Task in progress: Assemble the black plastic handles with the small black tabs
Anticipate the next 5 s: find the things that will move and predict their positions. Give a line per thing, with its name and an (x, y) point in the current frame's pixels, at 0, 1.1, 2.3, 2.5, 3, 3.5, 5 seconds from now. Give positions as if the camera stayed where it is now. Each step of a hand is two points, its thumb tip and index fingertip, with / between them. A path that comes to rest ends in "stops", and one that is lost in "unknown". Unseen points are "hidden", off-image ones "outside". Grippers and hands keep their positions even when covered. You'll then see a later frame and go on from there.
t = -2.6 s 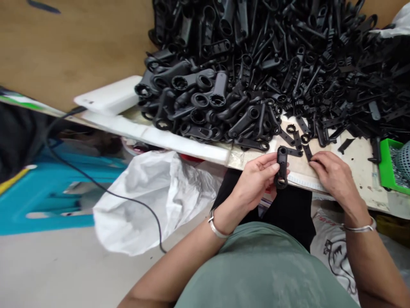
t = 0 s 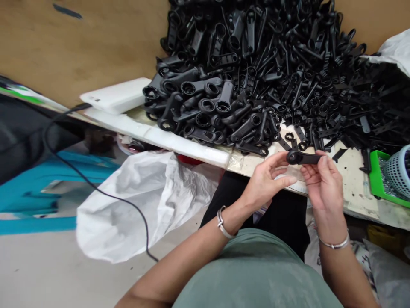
black plastic handle: (305, 158) (292, 170) hidden hidden hidden hidden hidden
black plastic handle: hidden hidden (336, 157) (320, 184) (281, 176) (280, 173) (284, 172)
small black tab: (295, 144) (295, 144) (295, 144) (295, 145) (295, 147) (333, 176) hidden
left hand: (300, 177)/(293, 154) (287, 183)/(295, 185) (261, 119)/(269, 108) (301, 174)/(310, 160) (289, 170)/(288, 179) (281, 166)/(285, 172) (291, 185)/(293, 164)
right hand: (319, 155)/(315, 153) (284, 172)/(288, 169) (348, 157)/(344, 158) (339, 176)/(329, 179) (300, 152)/(296, 154) (335, 163)/(337, 171) (289, 164)/(287, 157)

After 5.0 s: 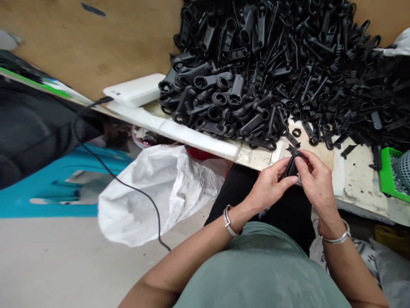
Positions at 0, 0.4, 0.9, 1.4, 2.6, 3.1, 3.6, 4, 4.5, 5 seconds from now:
black plastic handle: (291, 166) (294, 167) (292, 165) (291, 156) (306, 174) (302, 167) (298, 161) (295, 132) hidden hidden
left hand: (298, 178)/(300, 158) (292, 178)/(300, 161) (290, 170)/(294, 157) (302, 165)/(301, 160) (299, 186)/(305, 183) (297, 188)/(304, 184) (297, 173)/(303, 161) (286, 139)/(293, 121) (229, 142)/(236, 128) (234, 142)/(236, 129)
right hand: (296, 158)/(295, 151) (293, 167)/(293, 153) (298, 165)/(300, 155) (291, 172)/(289, 170) unknown

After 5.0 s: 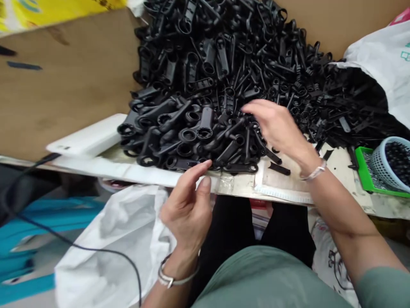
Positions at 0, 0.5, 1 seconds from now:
black plastic handle: hidden (307, 147) (313, 190)
left hand: (209, 179)/(209, 166) (259, 188)/(268, 181) (287, 202)/(293, 188)
right hand: (262, 114)/(240, 111) (314, 157)/(309, 155) (329, 186)/(321, 185)

